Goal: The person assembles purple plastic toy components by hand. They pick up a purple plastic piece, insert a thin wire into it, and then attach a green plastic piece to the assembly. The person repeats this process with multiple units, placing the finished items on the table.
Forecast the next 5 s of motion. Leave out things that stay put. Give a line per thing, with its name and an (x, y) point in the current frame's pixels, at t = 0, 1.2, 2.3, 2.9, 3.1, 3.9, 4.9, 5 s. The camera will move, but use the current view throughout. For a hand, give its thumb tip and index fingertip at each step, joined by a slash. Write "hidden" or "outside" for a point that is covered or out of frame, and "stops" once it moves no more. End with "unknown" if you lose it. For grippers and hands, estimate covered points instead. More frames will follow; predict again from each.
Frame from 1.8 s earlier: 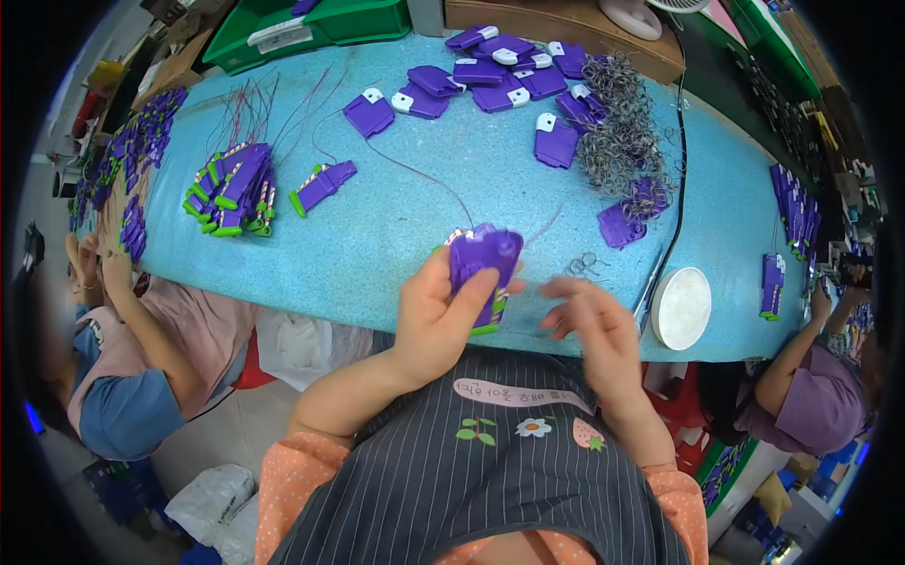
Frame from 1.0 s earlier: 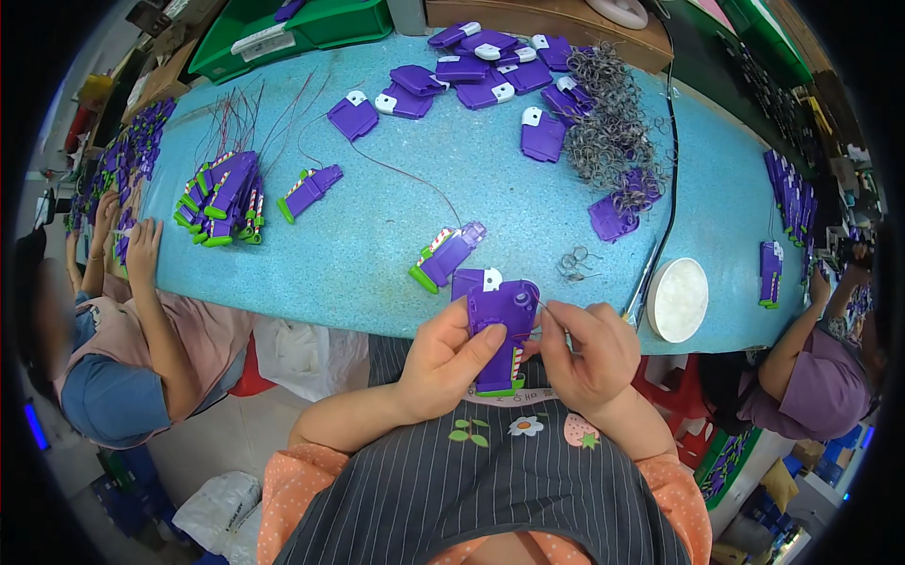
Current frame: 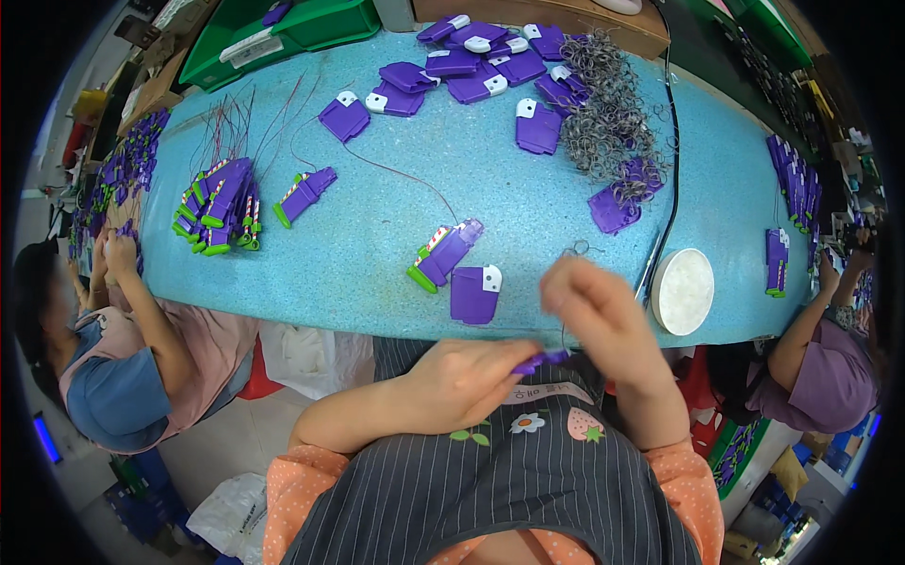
purple toy wing with green tip and wire: (537, 363) (499, 333) (499, 303) (539, 271) (551, 242) (549, 331) (520, 323) (526, 323)
small metal torsion spring: (569, 258) (569, 258) (588, 254) (580, 278) (623, 307) (684, 317) (556, 295) (543, 295)
left hand: (518, 372)/(538, 345) (500, 334)/(514, 304) (499, 289)/(512, 262) (543, 264)/(554, 243) (549, 247)/(553, 224) (540, 341)/(563, 304) (517, 344)/(522, 303) (514, 345)/(519, 306)
right hand: (553, 284)/(552, 288) (545, 319)/(541, 312) (599, 266)/(604, 252) (592, 291)/(597, 281) (624, 311)/(634, 302) (690, 330)/(690, 330) (550, 334)/(551, 301) (543, 328)/(538, 299)

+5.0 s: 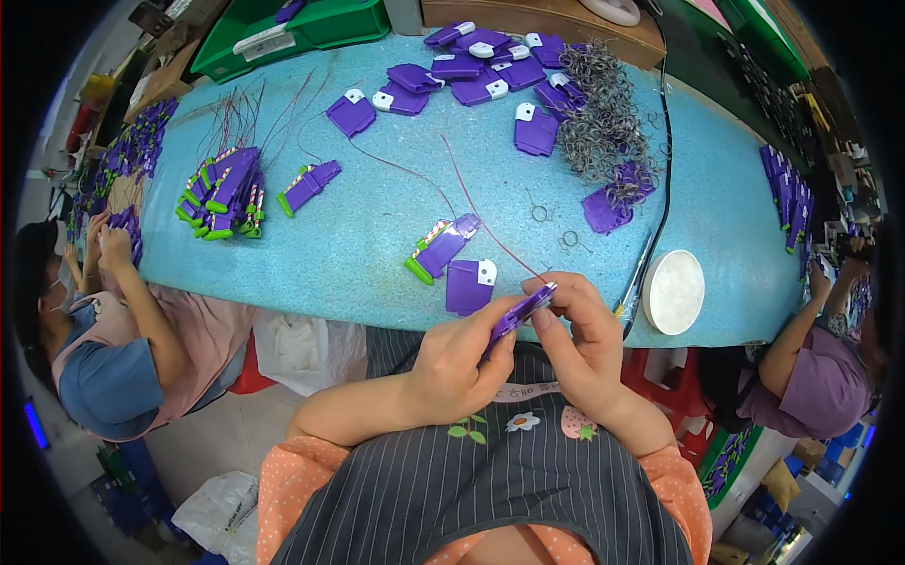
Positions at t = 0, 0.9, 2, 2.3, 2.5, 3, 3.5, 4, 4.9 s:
purple toy wing with green tip and wire: (520, 314) (426, 320) (504, 354) (513, 358) (511, 363) (503, 357) (525, 328) (504, 303) (553, 353)
purple cover with white corner: (470, 285) (470, 285) (524, 330) (530, 332) (526, 336) (515, 341) (529, 314) (490, 281) (561, 347)
small metal torsion spring: (538, 286) (433, 286) hidden hidden hidden hidden hidden hidden hidden
left hand: (508, 335)/(514, 296) (432, 333)/(441, 287) (516, 363)/(527, 332) (516, 353)/(530, 332) (516, 354)/(519, 345) (506, 355)/(504, 339) (519, 322)/(521, 300) (488, 293)/(494, 284) (544, 359)/(551, 343)
right hand: (537, 319)/(533, 291) (498, 308)/(503, 267) (535, 338)/(533, 300) (544, 332)/(559, 281) (539, 338)/(540, 310) (529, 340)/(539, 331) (545, 337)/(561, 302) (529, 347)/(531, 344) (551, 360)/(549, 341)

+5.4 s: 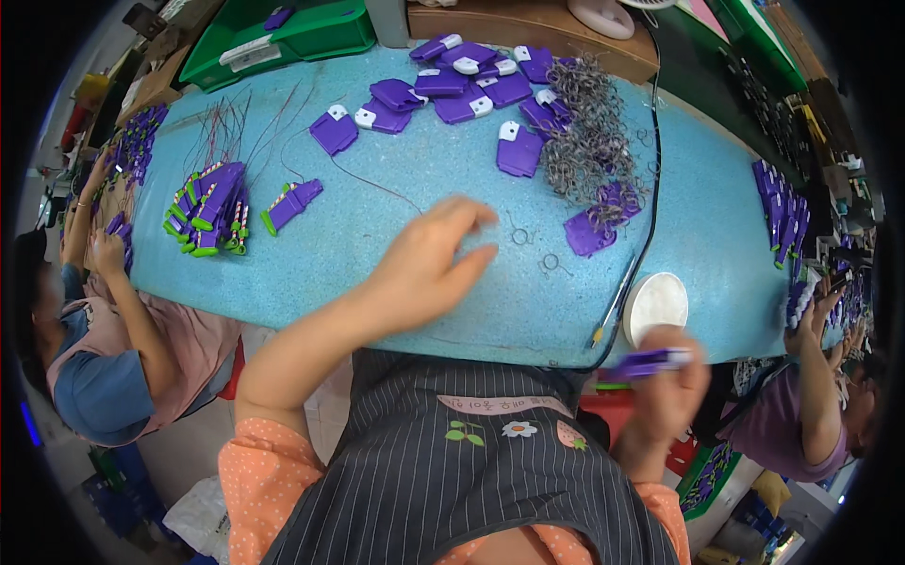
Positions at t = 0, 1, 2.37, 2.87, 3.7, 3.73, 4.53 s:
purple toy wing with green tip and wire: (643, 366) (710, 298) stops
purple cover with white corner: (662, 360) (712, 278) stops
purple toy wing with green tip and wire: (422, 268) (422, 268) (441, 321) (444, 354) (452, 356) (453, 355) (466, 342)
purple cover with white corner: (519, 150) (468, 325) (489, 286) stops
left hand: (488, 265)/(495, 221) (453, 350)/(473, 304) (422, 278)/(447, 270) (441, 328)/(461, 319) (448, 351)/(468, 326) (449, 352)/(470, 327) (465, 361)/(475, 332)
right hand: (653, 368)/(659, 347) (464, 362)/(484, 290) (485, 346)/(471, 335) (500, 267)/(493, 239) (495, 331)/(499, 342) (496, 329)/(500, 342) (507, 321)/(504, 332)

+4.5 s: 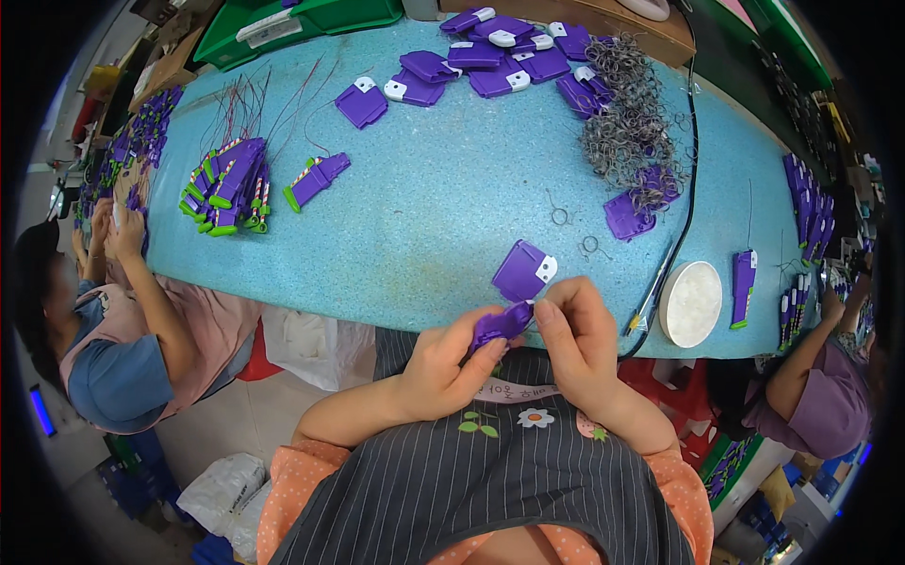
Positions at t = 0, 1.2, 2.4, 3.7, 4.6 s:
purple toy wing with green tip and wire: (501, 328) (495, 326) (555, 359) (507, 376) (518, 376)
purple cover with white corner: (523, 271) (523, 271) (523, 271) (544, 352) (535, 351)
small metal torsion spring: (590, 243) (590, 243) (671, 334) hidden hidden
left hand: (499, 347)/(509, 317) (489, 324)/(498, 284) (543, 356)/(566, 318) (513, 378)/(532, 331) (523, 369)/(532, 349)
right hand: (544, 306)/(540, 317) (512, 306)/(519, 298) (678, 340)/(675, 340) (563, 350)/(560, 321) (552, 349)/(555, 316)

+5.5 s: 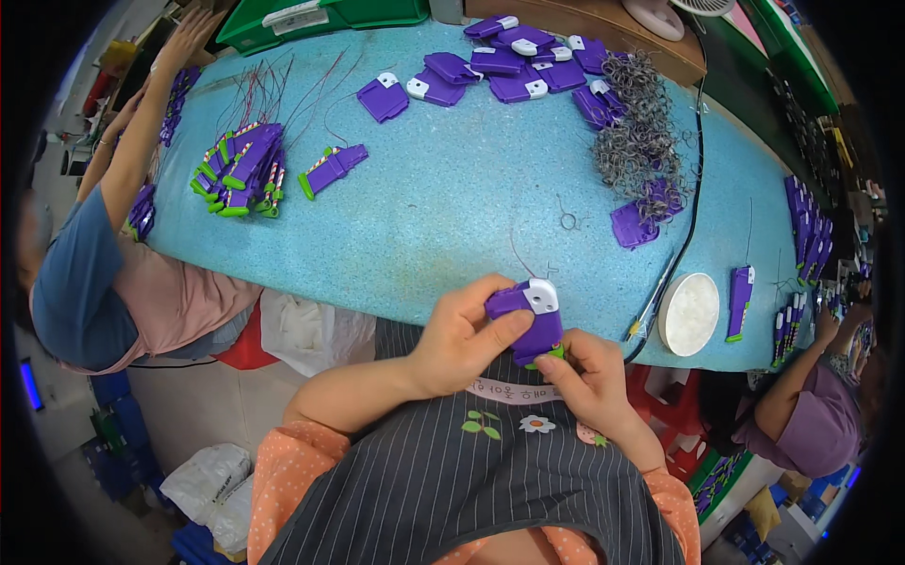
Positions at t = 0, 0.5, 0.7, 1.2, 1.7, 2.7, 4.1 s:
purple toy wing with green tip and wire: (532, 325) (535, 331) (708, 324) (736, 289) (732, 298) stops
purple cover with white corner: (523, 301) (538, 323) (722, 307) (739, 275) stops
purple toy wing with green tip and wire: (332, 169) (332, 169) (332, 169) (332, 169) (332, 169) (395, 251) (521, 335)
purple cover with white corner: (451, 66) (451, 66) (451, 66) (478, 145) (517, 301) hidden (528, 268)
bunch of purple and green wired wings: (240, 171) (240, 171) (240, 171) (240, 171) (240, 171) (266, 167) (399, 230)
left hand: (519, 311)/(525, 298) (539, 344)/(538, 309) (495, 178)/(489, 115) (463, 156)/(466, 128) (493, 328)/(510, 282) (219, 130)/(228, 140) (518, 334)/(531, 318)
right hand: (534, 363)/(541, 357) (545, 350)/(548, 337) (706, 330)/(716, 309) (737, 289)/(762, 283) (506, 339)/(538, 264) (449, 262)/(442, 251) (604, 281)/(592, 268)

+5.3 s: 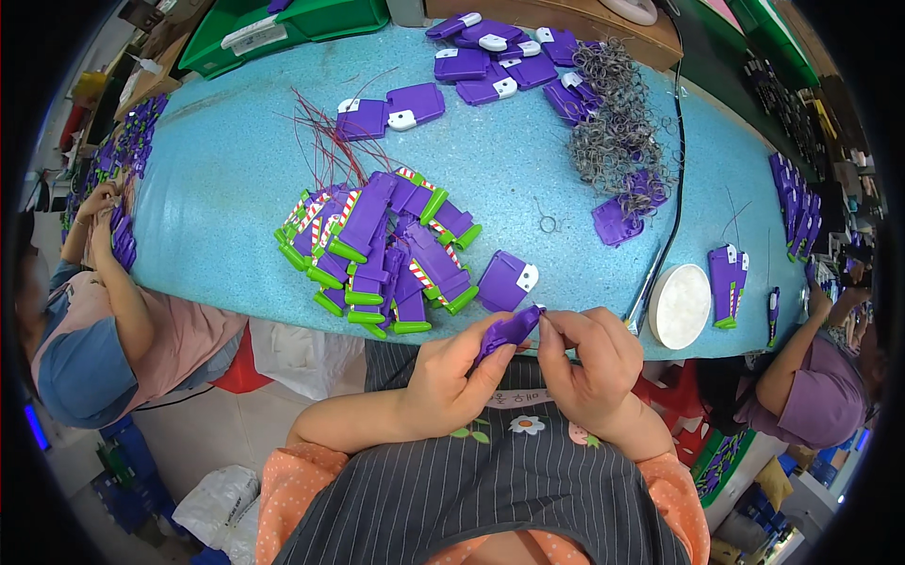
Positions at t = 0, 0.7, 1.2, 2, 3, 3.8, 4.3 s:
purple toy wing with green tip and wire: (506, 335) (504, 336) (489, 331) (499, 341) (507, 361) (561, 352) (553, 373)
small metal torsion spring: (547, 223) (547, 223) (547, 223) (547, 223) (653, 287) (596, 323) (583, 358)
left hand: (508, 350)/(514, 316) (495, 349)/(497, 313) (487, 341)/(497, 298) (493, 353)/(498, 308) (505, 358)/(521, 321) (555, 356)/(574, 319) (535, 384)/(559, 357)
right hand: (545, 326)/(555, 320) (520, 343)/(519, 298) (507, 317)/(504, 301) (524, 333)/(527, 313) (666, 289)/(670, 296) (618, 326)/(610, 328) (599, 358)/(612, 336)

